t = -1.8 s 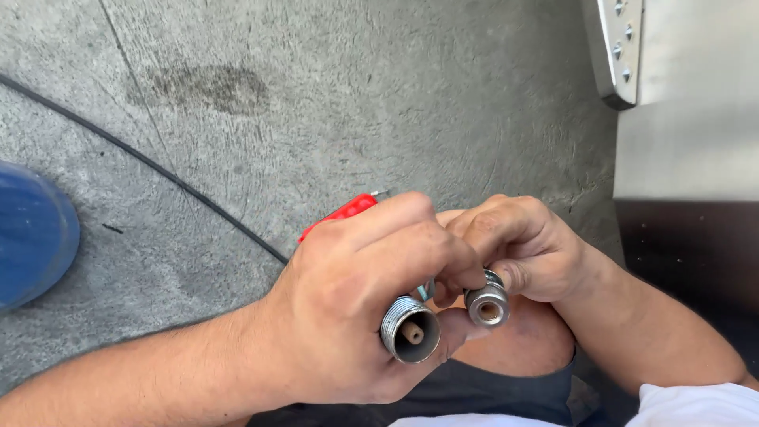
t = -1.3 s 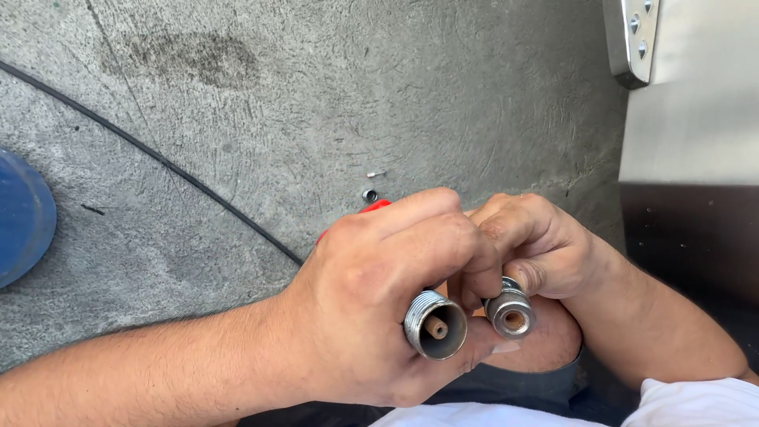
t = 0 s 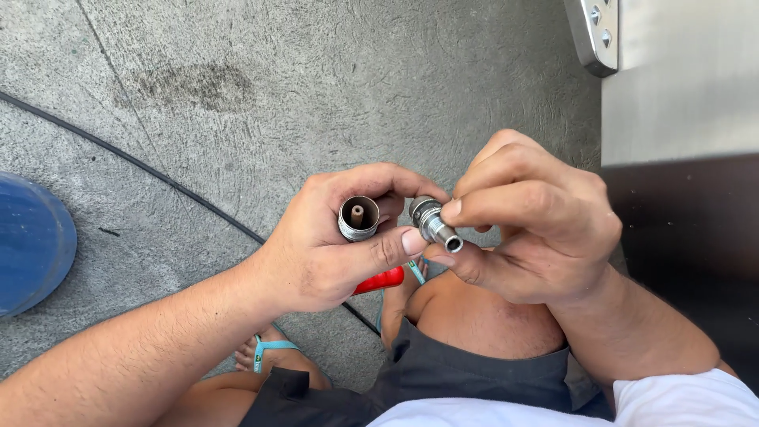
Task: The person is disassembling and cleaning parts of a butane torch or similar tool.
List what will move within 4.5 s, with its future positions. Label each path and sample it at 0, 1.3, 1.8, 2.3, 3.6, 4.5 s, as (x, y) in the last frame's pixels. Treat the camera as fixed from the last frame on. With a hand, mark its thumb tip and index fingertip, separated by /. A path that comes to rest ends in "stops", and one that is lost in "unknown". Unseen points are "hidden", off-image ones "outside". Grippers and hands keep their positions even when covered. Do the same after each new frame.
red-handled tool with steel barrel: (362, 237) (288, 180) (275, 203) (348, 252) (340, 243) (387, 232)
black and silver threaded nozzle: (434, 223) (486, 244) (463, 220) (446, 201) hidden hidden
metal firing pin insert: (357, 216) (368, 265) (361, 269) (354, 273) (312, 271) (384, 348)
left hand: (422, 238)/(442, 203) (401, 251)/(407, 210) (407, 263)/(406, 181) (415, 248)/(382, 195) (320, 308)/(357, 266) (418, 384)/(417, 325)
right hand: (424, 254)/(453, 210) (419, 266)/(421, 226) (400, 283)/(387, 255) (397, 234)/(396, 179) (365, 227)/(363, 202) (371, 184)/(386, 169)

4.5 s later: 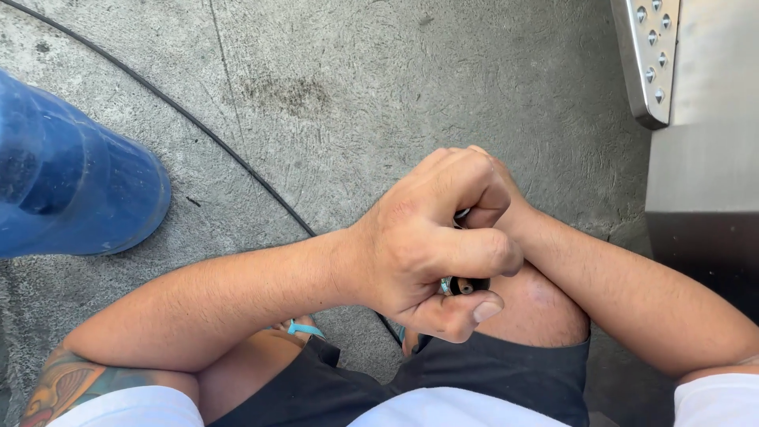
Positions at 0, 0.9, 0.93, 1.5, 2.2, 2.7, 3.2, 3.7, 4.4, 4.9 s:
red-handled tool with steel barrel: (458, 221) (464, 235) (461, 230) (493, 212) (484, 182) (478, 190) stops
black and silver threaded nozzle: hidden hidden hidden hidden hidden (485, 193) (498, 207) (368, 160) (429, 192) (429, 189)
nail with white red-tipped cartridge: hidden hidden hidden hidden (423, 188) (423, 188) (409, 190) (400, 192) (482, 196) (469, 189)
metal firing pin insert: (466, 286) (460, 301) (458, 295) (452, 254) (313, 196) (356, 191) (443, 180) (349, 168) hidden hidden
left hand: (492, 313)/(493, 272) (495, 333)/(509, 276) (495, 323)/(507, 266) (488, 286)/(492, 233) (326, 202)/(322, 193) (340, 208)/(340, 201) (481, 232)/(513, 180) (382, 174)/(376, 163) (421, 206)/(441, 177) (430, 215)/(429, 180)
right hand: (439, 191)/(452, 182) (433, 209)/(438, 187) (433, 206)/(439, 188) (445, 206)/(447, 192) (493, 214)/(507, 200) (481, 202)/(486, 179) (501, 213)/(542, 142) (409, 189)/(404, 184) (492, 189)/(500, 173) (477, 183)/(488, 171)

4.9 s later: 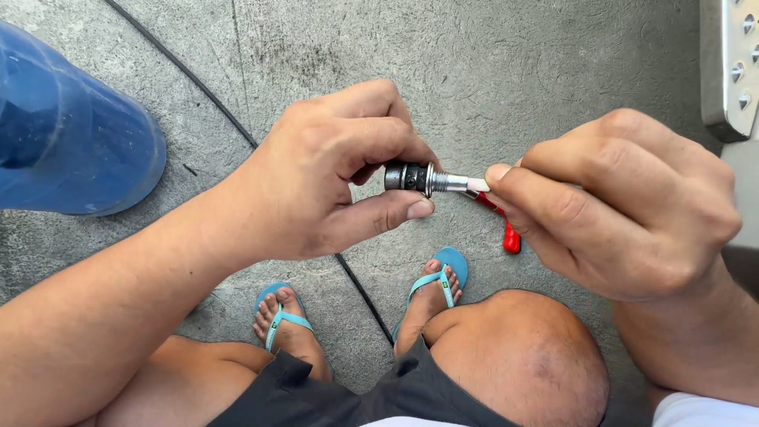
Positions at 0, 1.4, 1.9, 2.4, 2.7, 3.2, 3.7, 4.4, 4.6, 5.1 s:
black and silver threaded nozzle: (425, 179) (431, 192) (390, 163) (419, 188) (425, 194) (429, 199) (428, 206) (423, 208) (425, 213) (447, 205)
nail with white red-tipped cartridge: (480, 185) (493, 204) (557, 204) (550, 209) (546, 220) (535, 226) (516, 233) (487, 214) (479, 227) (479, 206)
left hand: (422, 213)/(425, 168) (415, 221)/(413, 182) (393, 179)/(379, 156) (418, 220)/(433, 181) (421, 225)/(448, 188) (425, 229)/(450, 188) (427, 240)/(451, 198) (425, 237)/(411, 205) (429, 243)/(414, 210) (425, 233)/(413, 197)
right hand: (486, 179)/(501, 164) (499, 213)/(497, 206) (558, 205)/(579, 206) (536, 210)/(549, 196) (534, 222)/(544, 209) (532, 230)/(549, 219) (520, 236)/(542, 231) (499, 222)/(534, 216) (498, 238)/(525, 223) (494, 196)/(507, 232)

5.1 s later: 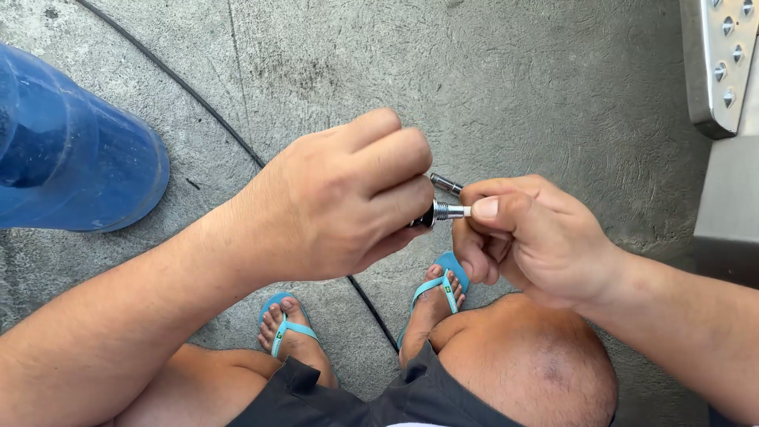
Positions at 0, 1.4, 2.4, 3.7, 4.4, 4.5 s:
black and silver threaded nozzle: (434, 212) (444, 231) (429, 215) (457, 210) (519, 260) (523, 274)
nail with white red-tipped cartridge: (467, 211) hidden (475, 220) (543, 215) (555, 224) (568, 264)
left hand: (414, 241)/(401, 206) (433, 238)/(412, 247) (436, 186)/(411, 236) (448, 245)/(479, 199) (508, 287)/(517, 252) (522, 295)/(519, 266)
right hand: (481, 202)/(494, 237) (466, 229)/(473, 252) (473, 235)/(514, 217) (558, 221)/(515, 225) (542, 258)/(559, 265) (556, 290)/(582, 301)

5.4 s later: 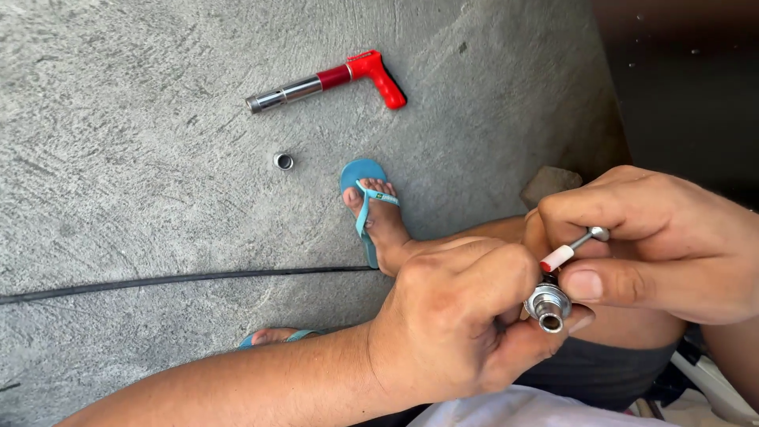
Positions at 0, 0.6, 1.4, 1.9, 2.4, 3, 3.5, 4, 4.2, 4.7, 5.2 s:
black and silver threaded nozzle: (548, 305) (534, 297) (537, 312) (537, 316) (535, 315) (444, 248) (432, 291) (430, 319) (425, 313) (409, 318) (392, 327)
nail with white red-tipped cartridge: (573, 248) (557, 249) (558, 258) (555, 259) (554, 259) (545, 210) (503, 253) (492, 276) (480, 268) (495, 284) (459, 242)
left hand: (572, 318)/(522, 313) (567, 312)/(505, 307) (563, 326)/(512, 314) (564, 326)/(513, 317) (559, 328)/(508, 311) (466, 266)/(424, 236) (444, 323)/(408, 289) (451, 359)/(404, 323) (454, 348)/(395, 335) (442, 353)/(370, 341) (419, 360)/(338, 367)
right hand: (573, 289)/(577, 290) (554, 280)/(586, 274) (556, 289)/(588, 286) (560, 293)/(571, 293) (555, 296)/(561, 293) (571, 203)/(546, 215) (518, 265)/(510, 245) (496, 292)/(496, 267) (480, 287)/(471, 258) unknown

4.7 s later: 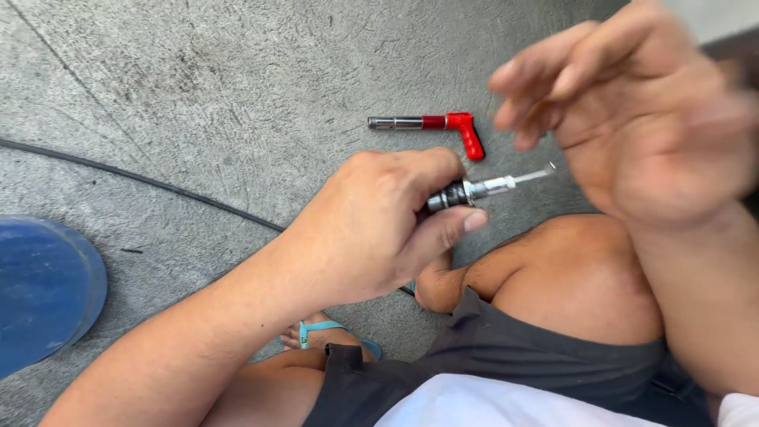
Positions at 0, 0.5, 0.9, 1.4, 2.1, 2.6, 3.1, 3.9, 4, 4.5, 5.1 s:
black and silver threaded nozzle: (465, 192) (454, 186) (457, 196) (474, 226) (462, 212) (481, 199) (475, 213) (237, 40) (188, 43) (209, 107) (145, 126)
nail with white red-tipped cartridge: (527, 178) (511, 166) (507, 184) (506, 218) (496, 204) hidden hidden hidden hidden hidden hidden
left hand: (479, 220)/(435, 207) (463, 220)/(414, 203) (455, 228)/(416, 202) (463, 260)/(431, 223) (458, 244)/(419, 215) (457, 222)/(451, 180) (455, 235)/(431, 210) (269, 44)/(264, 36) (221, 49)/(197, 31) (212, 97)/(197, 94) (147, 122)/(153, 120)
right hand: (725, 85)/(582, 76) (535, 162)/(550, 146) (536, 180)/(544, 163) (519, 217)/(530, 204) (520, 215)/(530, 199) (476, 184)/(462, 165) (477, 192)/(469, 176) (484, 178)/(462, 156) (514, 179)/(492, 162) (539, 143)/(527, 132) (541, 143)/(533, 132)

